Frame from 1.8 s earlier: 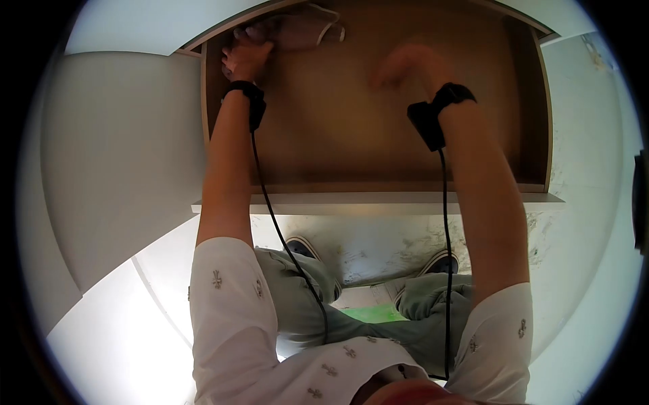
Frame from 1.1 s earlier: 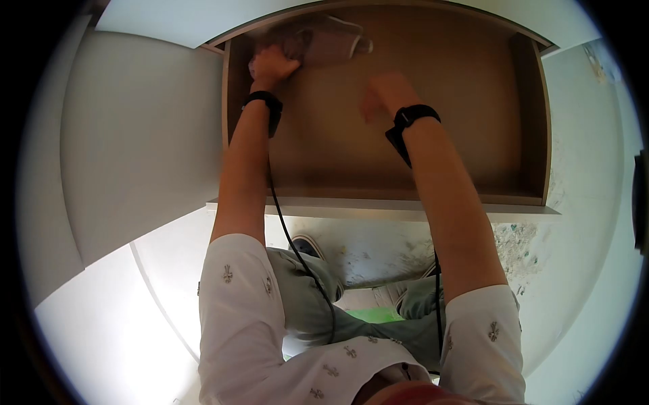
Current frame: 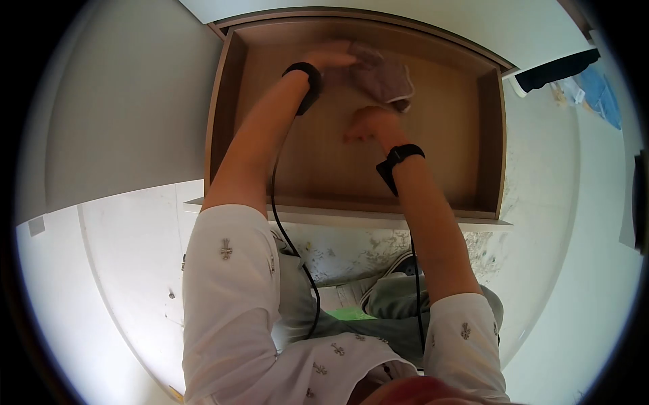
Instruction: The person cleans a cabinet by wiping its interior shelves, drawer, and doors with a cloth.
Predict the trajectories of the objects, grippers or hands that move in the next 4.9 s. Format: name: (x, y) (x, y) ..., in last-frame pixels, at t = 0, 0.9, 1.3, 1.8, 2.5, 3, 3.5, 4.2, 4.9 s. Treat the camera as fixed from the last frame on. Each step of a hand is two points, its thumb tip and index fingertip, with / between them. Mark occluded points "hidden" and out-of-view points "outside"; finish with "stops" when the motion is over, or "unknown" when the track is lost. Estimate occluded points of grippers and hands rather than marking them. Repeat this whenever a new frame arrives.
mauve cloth with white trim: (377, 76) (367, 64) (330, 68) (404, 71) (409, 124) (373, 106) (382, 38) (332, 40) (385, 38)
left hand: (364, 62)/(357, 53) (321, 58)/(316, 56) (307, 66)/(303, 61) (301, 70)/(295, 68) (342, 102)/(335, 99) (355, 99)/(371, 82) (356, 46)/(368, 25) (308, 51)/(316, 31) (373, 49)/(371, 26)
right hand: (349, 143)/(362, 136) (352, 86)/(371, 51) (324, 91)/(327, 58) (418, 75)/(432, 62) (419, 125)/(423, 125) (390, 111)/(394, 108) (383, 62)/(392, 35) (343, 59)/(340, 31) (399, 54)/(397, 33)

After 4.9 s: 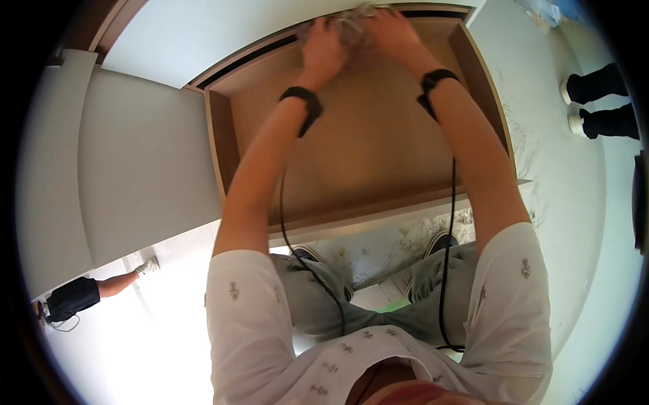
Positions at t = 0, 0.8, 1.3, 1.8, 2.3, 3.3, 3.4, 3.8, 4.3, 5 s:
mauve cloth with white trim: (353, 28) (278, 56) (256, 70) (282, 60) (335, 19) (374, 12) (371, 10) (328, 32) (322, 41) (309, 30)
left hand: (344, 43)/(334, 20) (265, 65)/(254, 45) (220, 92)/(202, 81) (244, 68)/(220, 61) (290, 41)/(259, 21) (303, 20)/(304, 9) (302, 21)/(306, 11) (281, 48)/(280, 38) (289, 67)/(275, 52) (305, 45)/(280, 22)
right hand: (373, 40)/(364, 19) (301, 53)/(287, 32) (314, 51)/(297, 33) (341, 36)/(321, 20) (430, 12)/outside (436, 18)/(439, 4) (427, 18)/outside (366, 35)/(357, 7) (350, 67)/(338, 43) (315, 35)/(318, 21)

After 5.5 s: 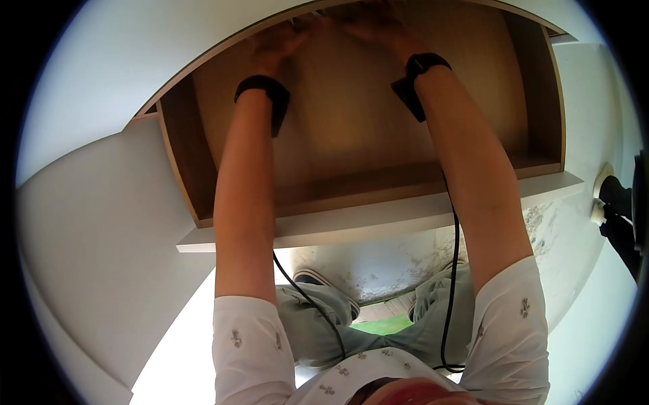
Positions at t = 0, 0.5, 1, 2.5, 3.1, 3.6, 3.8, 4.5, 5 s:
mauve cloth with white trim: (324, 15) (310, 17) (329, 9) outside outside outside outside outside (178, 6)
left hand: (327, 23)/(289, 0) (315, 15)/(293, 13) (323, 32)/(284, 4) outside (304, 0)/outside outside outside outside (149, 28)/(142, 9)
right hand: (327, 24)/(341, 14) (323, 30)/(326, 4) (340, 28)/(351, 3) (414, 1)/outside (383, 1)/outside outside outside outside (216, 0)/outside

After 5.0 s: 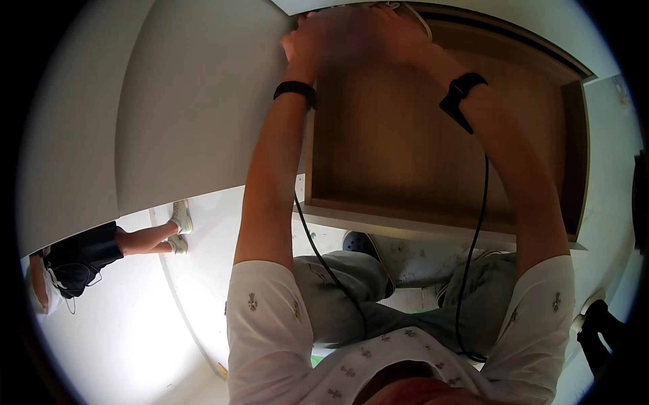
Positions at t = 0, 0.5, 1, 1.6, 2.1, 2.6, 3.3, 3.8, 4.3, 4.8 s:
mauve cloth with white trim: (350, 35) (347, 34) (363, 32) (452, 29) (391, 41) (313, 39) (299, 100) (372, 16) (476, 72) (478, 107)
left hand: (317, 36)/(314, 17) (310, 35)/(306, 18) (324, 47)/(312, 33) (440, 43)/(458, 16) (377, 25)/outside (294, 40)/(288, 16) (290, 96)/(285, 86) outside/(361, 1) (396, 8)/(373, 18) (328, 37)/(316, 43)
right hand: (382, 49)/(366, 14) (386, 33)/(366, 13) (433, 43)/(419, 18) (471, 47)/(464, 17) (386, 62)/(371, 22) (378, 36)/(355, 10) (436, 22)/(438, 15) (413, 47)/(399, 7) (473, 64)/(479, 52) (472, 92)/(478, 76)

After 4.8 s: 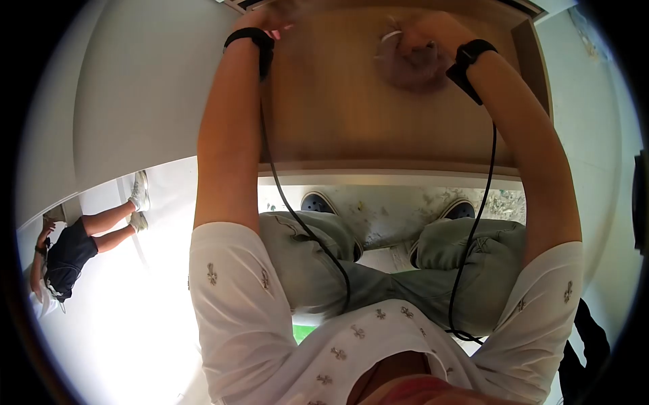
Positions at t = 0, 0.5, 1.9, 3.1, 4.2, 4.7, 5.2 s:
mauve cloth with white trim: (411, 63) (349, 33) (403, 14) (405, 2) (474, 16) (472, 21) (475, 38)
left hand: (288, 24)/(278, 31) outside/(336, 3) (374, 7)/(356, 0) (400, 3)/outside (445, 32)/(456, 2) (429, 44)/(441, 31) (428, 55)/(438, 51)
right hand: (402, 50)/(409, 41) (373, 25)/(370, 9) (433, 2)/(446, 6) outside (510, 19)/(527, 13) (514, 12)/(529, 14) (513, 33)/(523, 36)

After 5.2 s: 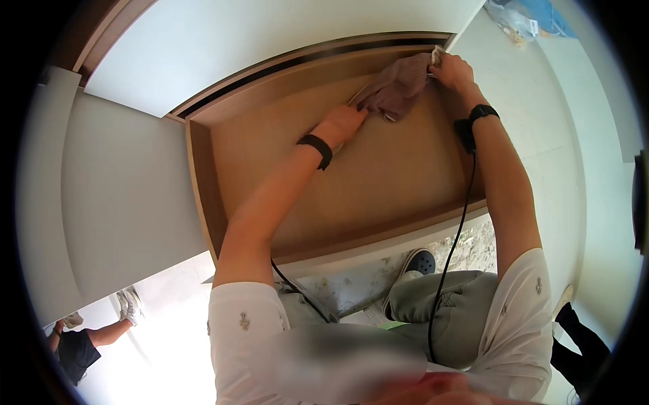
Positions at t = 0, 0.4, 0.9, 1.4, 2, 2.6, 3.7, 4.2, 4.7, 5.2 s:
mauve cloth with white trim: (396, 89) (343, 116) (266, 122) (265, 121) (286, 109) (331, 159) (288, 127) (280, 118) (294, 137) (284, 135)
left hand: (353, 125)/(363, 116) (302, 125)/(303, 124) (243, 134)/(237, 121) (250, 128)/(240, 119) (286, 108)/(281, 97) (312, 160)/(314, 148) (272, 108)/(254, 78) (268, 104)/(259, 79) (280, 126)/(272, 96) (279, 124)/(267, 116)
right hand: (431, 67)/(443, 65) (364, 88)/(376, 85) (274, 116)/(262, 98) (294, 126)/(285, 99) (308, 113)/(309, 96) (343, 160)/(341, 148) (286, 101)/(280, 104) (287, 87)/(280, 75) (313, 146)/(309, 134) (339, 120)/(331, 108)

